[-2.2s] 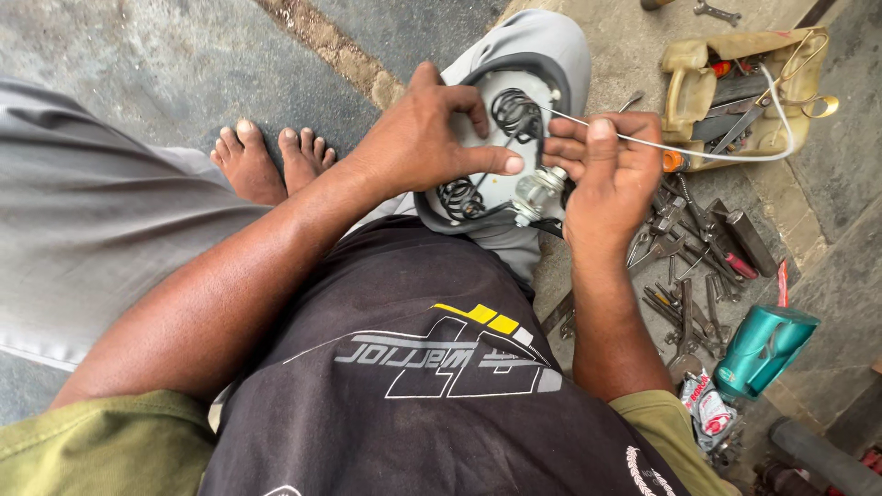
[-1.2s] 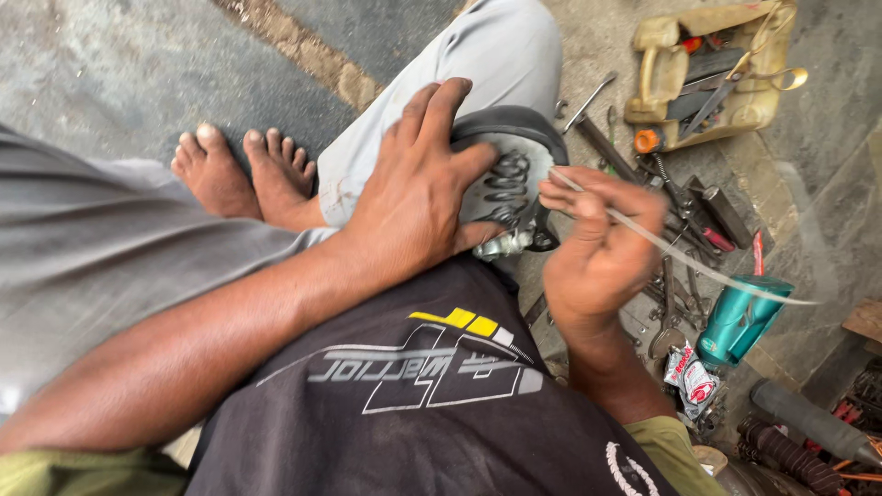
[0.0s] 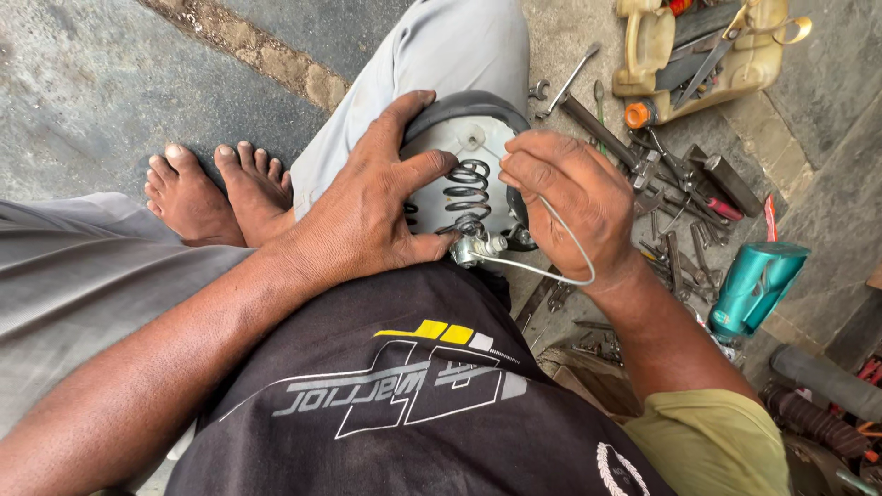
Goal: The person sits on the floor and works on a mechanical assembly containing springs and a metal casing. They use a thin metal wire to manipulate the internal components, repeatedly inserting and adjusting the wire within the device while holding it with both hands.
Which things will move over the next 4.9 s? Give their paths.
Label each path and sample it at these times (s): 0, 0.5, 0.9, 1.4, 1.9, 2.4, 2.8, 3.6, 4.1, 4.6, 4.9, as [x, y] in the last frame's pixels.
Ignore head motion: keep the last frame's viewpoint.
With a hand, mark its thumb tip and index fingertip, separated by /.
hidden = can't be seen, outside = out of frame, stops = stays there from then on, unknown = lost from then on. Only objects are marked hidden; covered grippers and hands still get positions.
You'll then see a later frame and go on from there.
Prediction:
thin bent metal wire: [576, 245] [573, 245] [531, 281] [561, 277] [572, 297] [551, 318] [612, 299] [634, 239] [642, 239] [567, 189] [547, 47]
left hand: [450, 246]/[455, 160] [453, 240]/[451, 161] [453, 242]/[452, 162] [440, 184]/[452, 163] [439, 166]/[432, 137] [444, 156]/[460, 120] [444, 148]/[454, 115] [438, 131]/[432, 106] [425, 128]/[424, 92] [422, 132]/[420, 98] [421, 123]/[412, 95]
right hand: [499, 172]/[507, 157] [496, 175]/[507, 158] [496, 185]/[500, 164] [493, 181]/[507, 162] [505, 184]/[519, 172] [502, 200]/[509, 185] [533, 195]/[533, 186] [539, 186]/[531, 177] [555, 149]/[561, 139] [498, 134]/[496, 126] [457, 99]/[469, 106]

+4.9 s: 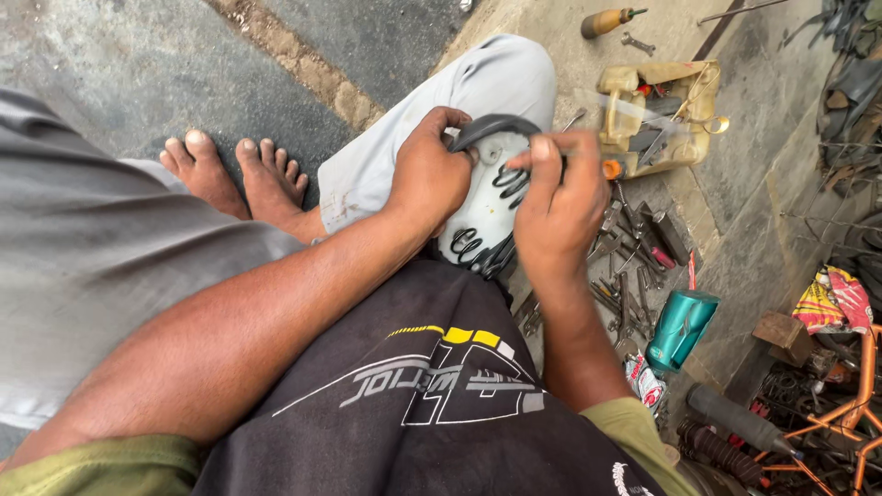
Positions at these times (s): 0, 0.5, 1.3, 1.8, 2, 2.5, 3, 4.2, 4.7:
black bicycle saddle with springs: [492, 198] [493, 168] [168, 99] [185, 100] [207, 102] [207, 114] [215, 111] [217, 128] [214, 128]
thin bent metal wire: [631, 110] [543, 28] outside outside outside [200, 128] [219, 105] [291, 88] [280, 86]
left hand: [473, 149]/[467, 123] [455, 127]/[445, 92] [114, 109]/[70, 65] [131, 100]/[90, 67] [153, 103]/[123, 86] [161, 116]/[116, 93] [155, 102]/[119, 89] [203, 121]/[193, 110] [229, 131]/[203, 115]
right hand: [547, 135]/[546, 142] [512, 49]/[510, 68] [229, 3]/[230, 16] [203, 11]/[210, 20] [201, 29]/[203, 34] [149, 110]/[131, 72] [168, 99]/[158, 63] [224, 80]/[220, 86] [223, 97]/[221, 91]

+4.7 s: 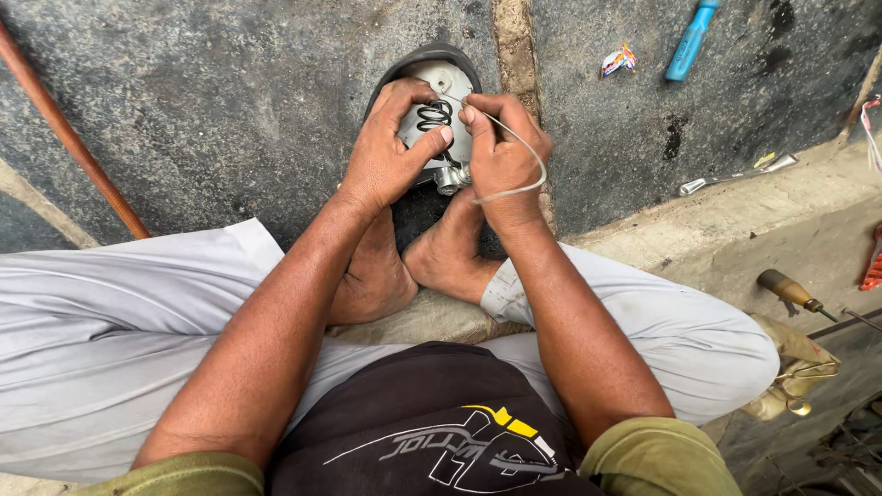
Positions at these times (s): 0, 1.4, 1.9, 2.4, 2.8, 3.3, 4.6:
black bicycle saddle with springs: [434, 121] [435, 116] [444, 114] [438, 113] [439, 110] [447, 102] [435, 118]
thin bent metal wire: [531, 149] [491, 110] [490, 153] [564, 109] [569, 113] [535, 117] [502, 109]
left hand: [447, 137]/[432, 100] [412, 85]/[407, 82] [431, 74]/[440, 32] [441, 67]/[440, 37] [433, 66]/[431, 31] [435, 62]/[406, 48] [426, 99]/[419, 95]
right hand: [473, 112]/[475, 106] [468, 94]/[467, 86] [477, 106]/[474, 97] [493, 77]/[497, 78] [497, 74]/[504, 74] [480, 84]/[485, 83] [459, 92]/[456, 86]

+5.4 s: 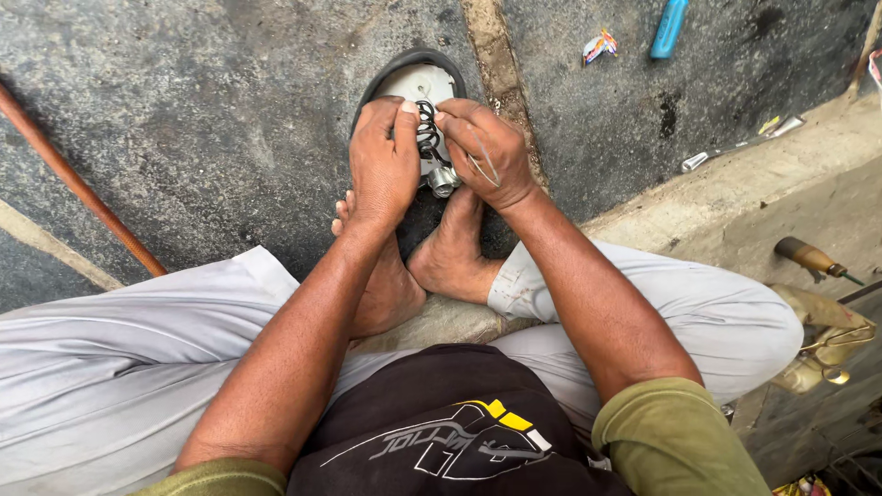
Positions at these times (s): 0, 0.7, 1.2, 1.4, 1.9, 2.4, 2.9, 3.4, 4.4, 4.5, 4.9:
black bicycle saddle with springs: [422, 127] [390, 122] [385, 117] [384, 115] [397, 119] [397, 119] [397, 115] [397, 116] [403, 114] [401, 112] [403, 119]
thin bent metal wire: [488, 163] [435, 111] [456, 135] [448, 124] [450, 134] [437, 166] [471, 140] [437, 175] [487, 122] [507, 122] [541, 131]
left hand: [407, 108]/[408, 109] [371, 99]/[373, 106] [370, 98]/[373, 101] [370, 97]/[373, 99] [382, 103]/[380, 97] [383, 99]/[383, 96] [382, 103]/[382, 93] [384, 100]/[385, 93] [388, 98]/[389, 92] stops
right hand: [448, 131]/[439, 117] [415, 102]/[413, 94] [423, 101]/[424, 93] [416, 98]/[416, 90] [422, 100]/[417, 92] [415, 116]/[410, 103] [425, 95]/[422, 89] [416, 116]/[414, 106] [440, 90]/[441, 86] [448, 81]/[444, 74] [454, 63]/[466, 32]

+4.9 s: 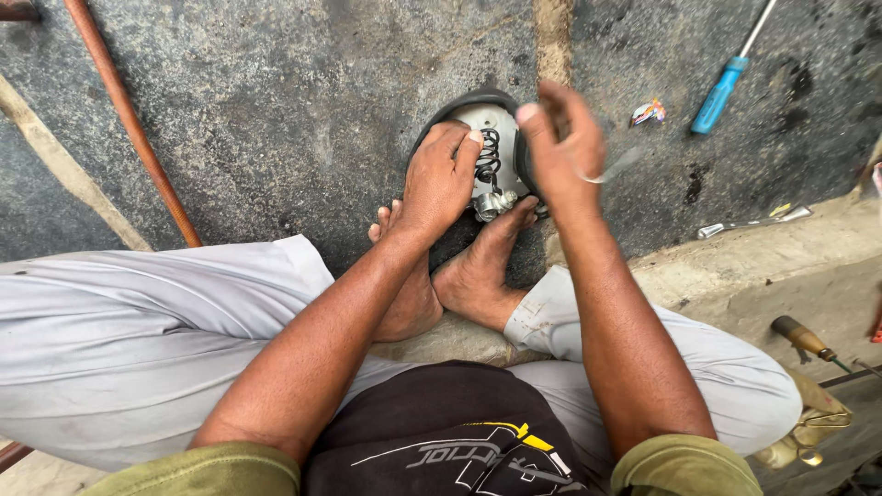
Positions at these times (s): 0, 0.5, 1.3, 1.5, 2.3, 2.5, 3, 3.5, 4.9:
black bicycle saddle with springs: [480, 158] [471, 166] [472, 174] [470, 175] [470, 172] [469, 177] [468, 167] [476, 155] [480, 153]
thin bent metal wire: [606, 175] [541, 181] [511, 218] [507, 219] [503, 212] [510, 229] [521, 188] [579, 195] [485, 167]
left hand: [473, 135]/[470, 135] [466, 132]/[475, 99] [461, 130]/[454, 108] [459, 128]/[454, 106] [462, 116]/[452, 99] [473, 123]/[467, 100] [479, 138]/[468, 101] [474, 118]/[465, 92] [475, 106]/[462, 86]
right hand: [536, 115]/[544, 91] [507, 163]/[536, 139] [485, 189]/[518, 173] [479, 197]/[513, 186] [479, 190]/[512, 174] [496, 191]/[519, 165] [489, 154]/[477, 141] [512, 154]/[496, 153] [471, 152]/[464, 144]

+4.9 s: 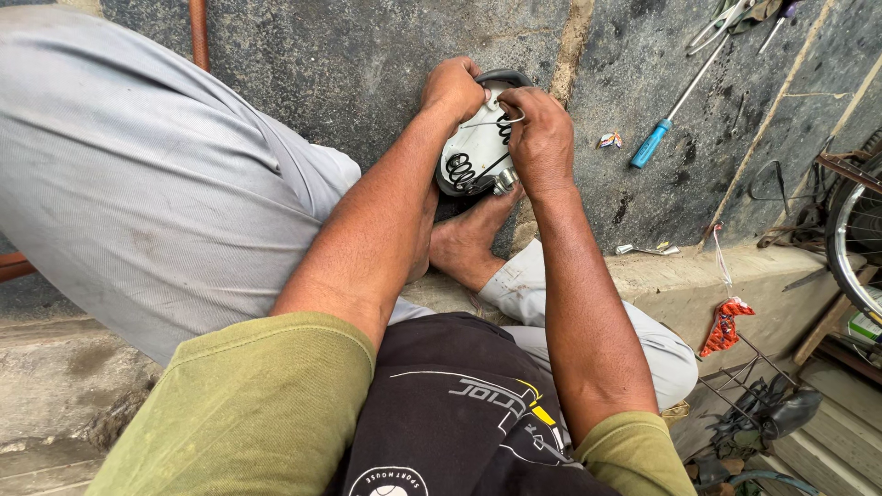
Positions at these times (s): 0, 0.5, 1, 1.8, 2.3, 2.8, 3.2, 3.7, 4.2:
thin bent metal wire: [515, 120] [518, 114] [570, 107] [483, 120] [460, 126] [545, 102] [576, 111] [581, 114] [561, 115]
right hand: [508, 105]/[505, 97] [509, 99]/[505, 93] [526, 92]/[518, 90] [506, 116]/[498, 104] [496, 117]/[492, 103] [521, 100]/[519, 99] [528, 99]/[521, 100] [527, 101]/[520, 103] [524, 105]/[517, 106]

